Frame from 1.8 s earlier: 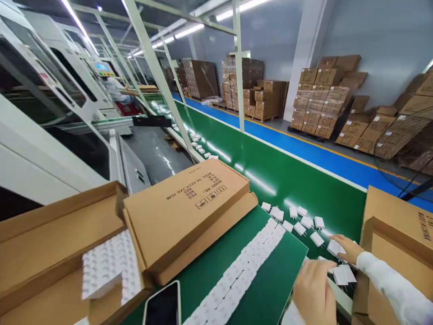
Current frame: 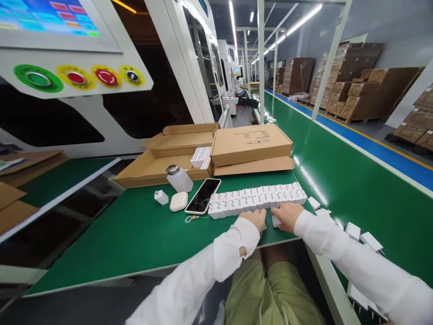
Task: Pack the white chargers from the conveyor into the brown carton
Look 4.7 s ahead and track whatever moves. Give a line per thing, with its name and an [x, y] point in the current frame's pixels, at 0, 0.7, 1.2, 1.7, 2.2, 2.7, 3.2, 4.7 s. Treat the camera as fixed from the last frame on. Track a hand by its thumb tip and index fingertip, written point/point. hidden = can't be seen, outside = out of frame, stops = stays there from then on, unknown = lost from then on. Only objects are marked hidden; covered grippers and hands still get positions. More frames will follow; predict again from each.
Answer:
white chargers: [276, 219] [274, 212] [270, 209] stops
white charger: hidden hidden [326, 220] [287, 220] [244, 220] [246, 214] stops
left hand: [258, 231]/[264, 219] [256, 222]/[256, 216] [283, 223]/[287, 216] [339, 228]/[340, 232] [246, 223]/[240, 213] [250, 219]/[243, 213] [268, 230]/[267, 219] [347, 265]/[347, 250]
right hand: [284, 227]/[275, 216] [272, 220]/[281, 218] [329, 227]/[323, 223] unknown

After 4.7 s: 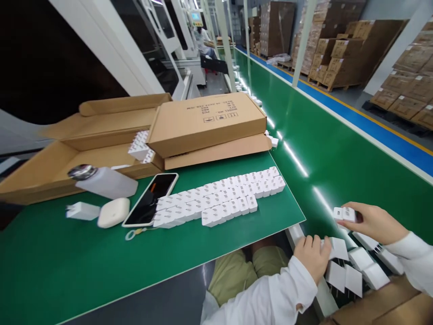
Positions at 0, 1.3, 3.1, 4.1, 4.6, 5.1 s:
white chargers: [344, 214] [266, 203] [269, 200] stops
white chargers: [323, 246] [186, 223] [191, 224] stops
white chargers: hidden hidden hidden [353, 276] [200, 266] [169, 233]
white charger: hidden hidden hidden [383, 253] [357, 221] [295, 193]
left hand: [325, 250]/[326, 235] [187, 229]/[189, 212] [249, 250]/[254, 239] [353, 297]/[344, 299] [215, 271]/[208, 254] [176, 241]/[160, 228]
right hand: [338, 221]/[341, 215] [271, 212]/[267, 194] unknown

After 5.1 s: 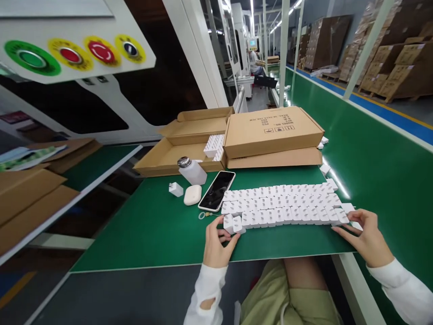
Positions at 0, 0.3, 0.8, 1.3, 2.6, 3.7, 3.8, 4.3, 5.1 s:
white chargers: [233, 223] [232, 223] [224, 223] stops
white charger: [352, 217] [343, 217] [331, 215] [340, 216] stops
white chargers: hidden hidden hidden [363, 239] outside outside outside [324, 244] [305, 236]
white chargers: hidden hidden hidden hidden [352, 226] outside outside [299, 245] [288, 240]
left hand: [238, 231]/[226, 217] [236, 227]/[226, 219] [233, 224]/[221, 215] [283, 247]/[293, 246] [369, 240]/[371, 240] outside outside [306, 260]/[303, 238] [278, 249]/[288, 230]
right hand: [337, 226]/[350, 215] [334, 228]/[346, 229] [327, 225]/[332, 225] [366, 244]/[362, 234] outside outside outside [320, 257]/[320, 238] [301, 250]/[317, 247]

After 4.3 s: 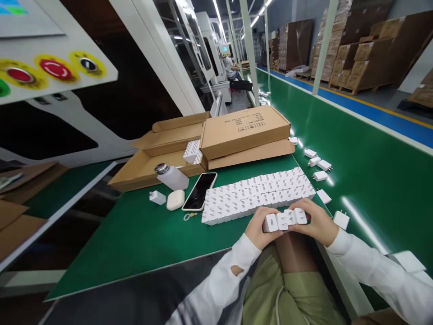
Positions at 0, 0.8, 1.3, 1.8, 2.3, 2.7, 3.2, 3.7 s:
white chargers: [295, 217] [282, 215] [276, 211] stops
white chargers: [275, 222] [266, 220] [260, 214] stops
white chargers: hidden hidden [363, 253] [375, 247] outside [425, 245] outside hidden
white chargers: hidden hidden [339, 221] [354, 239] [419, 263] [412, 263] outside [418, 281]
left hand: [281, 232]/[278, 215] [258, 230]/[265, 211] [286, 234]/[293, 223] [353, 232]/[353, 232] [432, 293]/[420, 268] [407, 259]/[403, 257] outside/[428, 269] [409, 284]/[407, 271]
right hand: [292, 227]/[291, 213] [277, 227]/[292, 223] [337, 225]/[351, 234] [367, 246]/[379, 248] outside [431, 255]/[427, 242] outside/[428, 243] unknown

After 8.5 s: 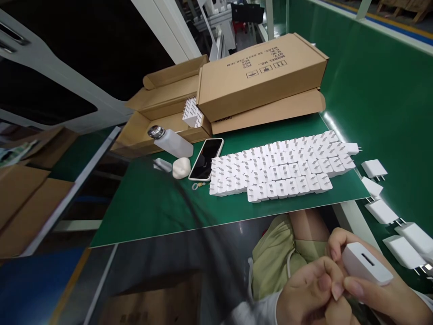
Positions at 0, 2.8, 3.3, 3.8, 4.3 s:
white charger: [365, 265] [277, 246] [256, 216] [243, 197] [243, 197]
left hand: [325, 284]/[334, 300] [236, 240]/[243, 244] [235, 214]/[232, 201] [354, 241]/[374, 230] [392, 223]/[389, 211]
right hand: [348, 287]/[336, 262] [281, 247]/[262, 237] [229, 214]/[231, 208] outside/[420, 213] outside

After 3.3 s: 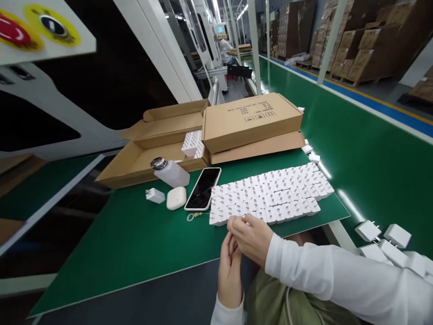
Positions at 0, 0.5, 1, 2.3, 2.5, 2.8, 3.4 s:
white charger: [259, 241] [243, 223] [243, 223] [243, 223] [243, 223] [243, 223] hidden
white chargers: hidden [405, 242] [404, 246] [361, 206] [330, 207] [327, 201] [325, 203]
white charger: hidden [373, 230] [375, 228] [325, 258] [306, 269] [232, 248] [223, 228]
left hand: [237, 242]/[231, 229] [344, 256]/[356, 244] [370, 237]/[366, 226] [389, 257]/[378, 242] [316, 293]/[303, 244] [235, 256]/[231, 243] [233, 233]/[205, 221]
right hand: [232, 242]/[233, 236] [418, 237]/[388, 227] [405, 244]/[405, 239] [359, 214]/[356, 198] [330, 211]/[324, 197] [328, 213]/[333, 193] [319, 213]/[330, 208]

